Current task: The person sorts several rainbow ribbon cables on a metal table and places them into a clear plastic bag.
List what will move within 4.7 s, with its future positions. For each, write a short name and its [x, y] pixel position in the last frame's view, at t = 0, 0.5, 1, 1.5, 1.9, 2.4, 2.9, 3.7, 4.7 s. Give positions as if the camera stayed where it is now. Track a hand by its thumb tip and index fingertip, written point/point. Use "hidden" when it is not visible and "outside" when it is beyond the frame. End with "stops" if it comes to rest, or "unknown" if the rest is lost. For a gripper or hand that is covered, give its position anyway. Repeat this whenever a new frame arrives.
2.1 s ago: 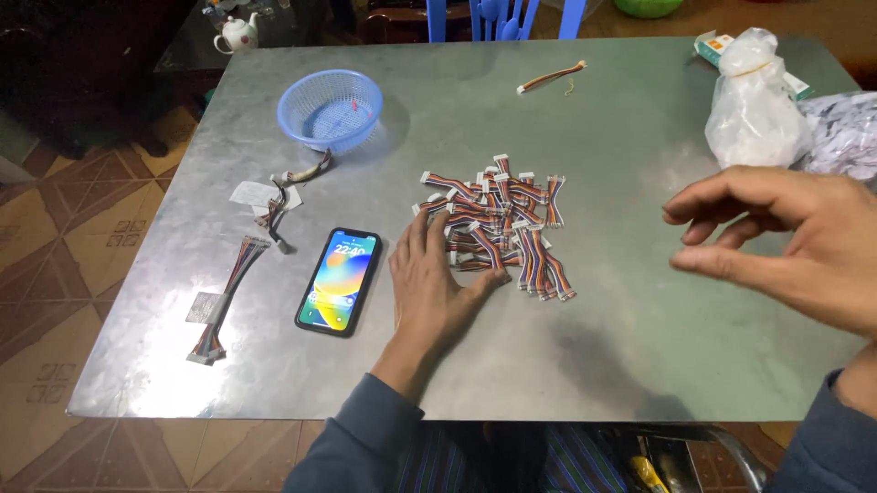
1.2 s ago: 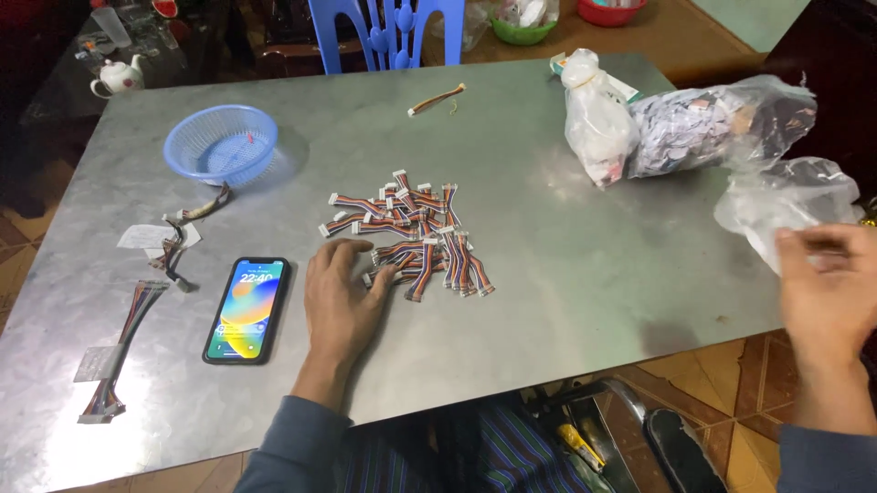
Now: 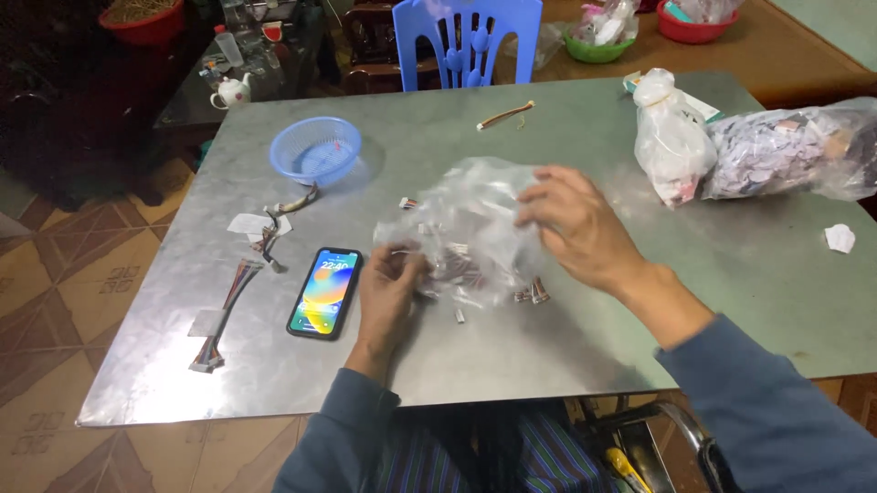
clear plastic bag: [466, 230] [428, 215] [431, 193] [404, 184] [408, 180] [409, 176] [408, 175] stops
tangled heap of rainbow ribbon cables: [452, 253] [452, 253] [452, 253] [452, 253] [452, 253] [469, 235] [474, 231] [470, 217] [448, 211]
left hand: [423, 257]/[416, 243] [414, 252]/[338, 212] [405, 246]/[383, 225] [404, 251]/[397, 227] [416, 252]/[421, 240] [411, 250]/[420, 227] [412, 252]/[421, 225] [408, 254]/[415, 221] [403, 254]/[396, 215]
right hand: [545, 224]/[521, 223] [485, 243]/[482, 228] [446, 254]/[443, 256] [446, 225]/[448, 215] [449, 223]/[458, 211] [480, 276]/[465, 253] [489, 263]/[475, 243] [513, 223]/[501, 204] [466, 226]/[473, 183]

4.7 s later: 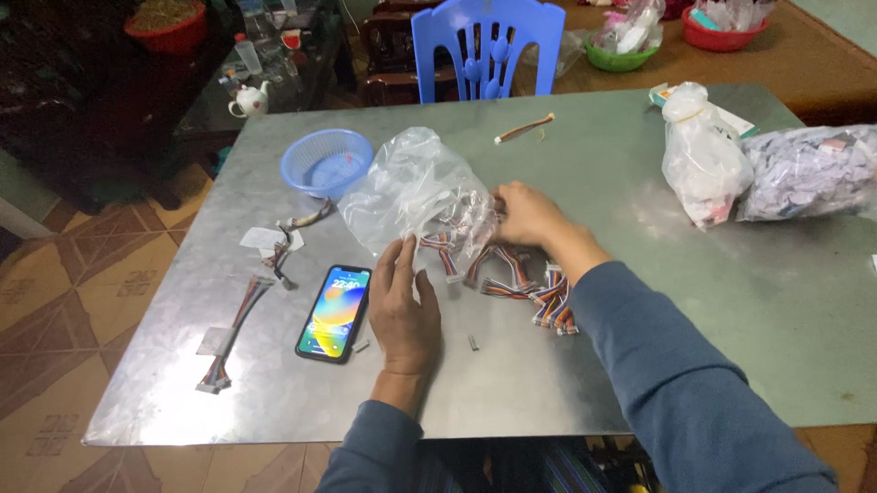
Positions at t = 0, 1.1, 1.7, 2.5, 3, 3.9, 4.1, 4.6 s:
clear plastic bag: [417, 199] [415, 202] [402, 198] [391, 190] [386, 204] [410, 200] [397, 198] [392, 201]
tangled heap of rainbow ribbon cables: [463, 230] [459, 252] [447, 251] [431, 249] [431, 255] [428, 238] stops
left hand: [416, 277]/[409, 237] [418, 276]/[422, 239] [417, 277]/[415, 239] [410, 275]/[394, 230] [405, 276]/[377, 233] [434, 279]/[426, 238] [431, 279]/[417, 235] [440, 282]/[434, 239]
right hand: [482, 244]/[489, 199] [550, 190]/[541, 184] [446, 252]/[438, 245] [434, 221]/[422, 207] [433, 252]/[450, 223] [518, 216]/[511, 201] [486, 229]/[483, 219] [446, 216]/[442, 205]

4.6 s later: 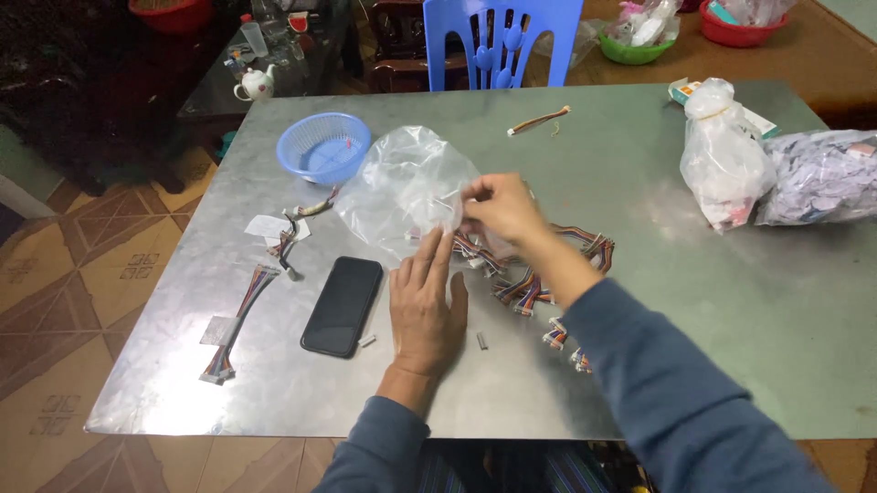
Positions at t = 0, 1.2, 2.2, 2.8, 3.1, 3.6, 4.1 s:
small white connector: [481, 341] [481, 341] [481, 341] [481, 341] [476, 330] [482, 220] hidden
left hand: [453, 276]/[450, 232] [436, 274]/[434, 228] stops
right hand: [461, 210]/[457, 198] [525, 287]/[520, 262] [555, 221]/[545, 219] [429, 209]/[422, 202] [468, 323]/[462, 293] [482, 242]/[479, 208] [513, 203]/[513, 190]

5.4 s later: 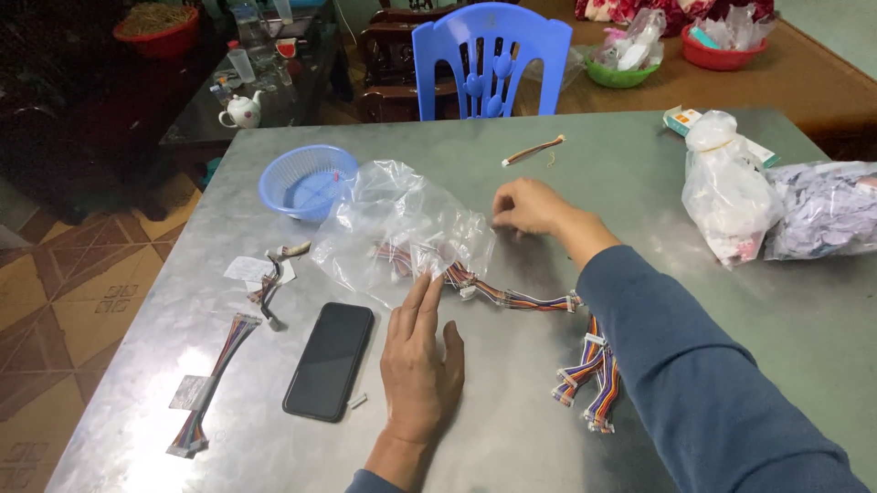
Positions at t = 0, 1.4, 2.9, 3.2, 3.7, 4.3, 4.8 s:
short rainbow ribbon cable: [510, 223] [459, 264] hidden hidden hidden hidden hidden
small bunch of rainbow ribbon cables: [668, 348] [668, 348] [668, 348] [668, 348] [668, 348] [668, 348] [636, 349]
left hand: [443, 325]/[439, 280] [445, 335]/[440, 280] [437, 330]/[418, 271] [438, 328]/[423, 270] [439, 328]/[429, 271] [446, 332]/[444, 278] [446, 331]/[443, 277]
right hand: [495, 222]/[498, 222] [450, 247]/[450, 239] [497, 248]/[491, 240] [479, 276]/[492, 255] [496, 306]/[492, 290] [437, 280]/[450, 268] [618, 332]/[579, 281]

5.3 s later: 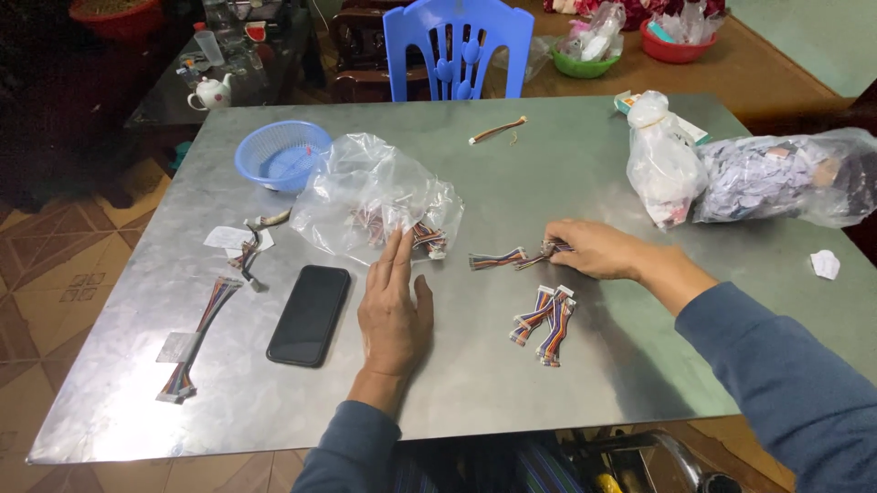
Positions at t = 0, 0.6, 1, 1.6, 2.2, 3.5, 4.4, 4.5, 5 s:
bunch of rainbow ribbon cables: [547, 322] [547, 322] [547, 322] [539, 317] [507, 261] hidden hidden hidden hidden
small bunch of rainbow ribbon cables: [548, 252] [439, 217] [413, 215] hidden hidden hidden hidden hidden hidden
left hand: [413, 282]/[410, 232] [414, 282]/[407, 231] [408, 280]/[404, 228] [396, 276]/[385, 226] [402, 276]/[392, 227] [390, 263]/[389, 228] [399, 272]/[397, 233] stops
right hand: [554, 261]/[546, 249] [447, 238]/[452, 230] [426, 211]/[421, 207] [558, 334]/[538, 306] [525, 272]/[512, 255] [498, 309]/[483, 294] [556, 322]/[541, 308] [552, 343]/[538, 332] [439, 227]/[438, 208]

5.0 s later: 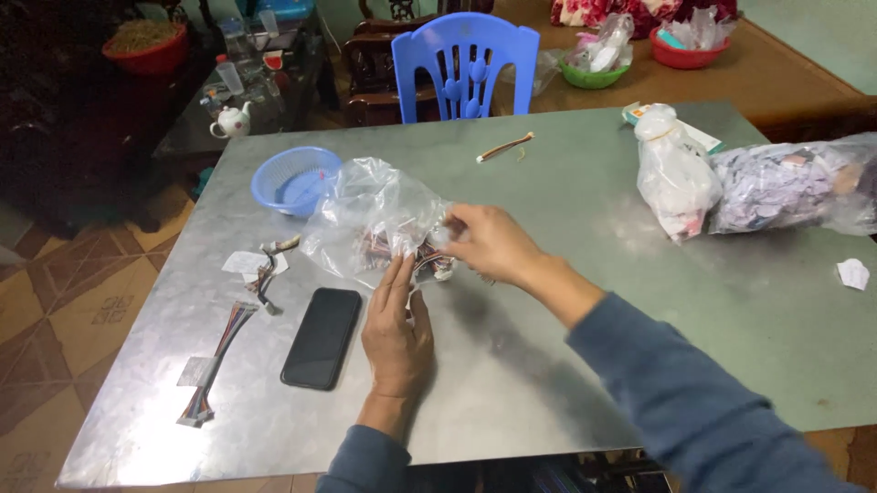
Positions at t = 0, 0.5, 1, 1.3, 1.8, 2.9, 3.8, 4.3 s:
thin orange ribbon cable: [504, 147] [504, 147] [504, 147] [504, 147] [504, 147] [498, 165] [507, 251] hidden
rainbow ribbon cable: [497, 268] [501, 269] [483, 237] [435, 223] [428, 229] hidden hidden hidden
right hand: [447, 249]/[446, 231] [520, 267]/[516, 263] [508, 234]/[500, 233] [454, 220]/[451, 230] [447, 226]/[448, 231] [496, 199]/[477, 205] [544, 270]/[537, 265] [455, 246]/[461, 253]

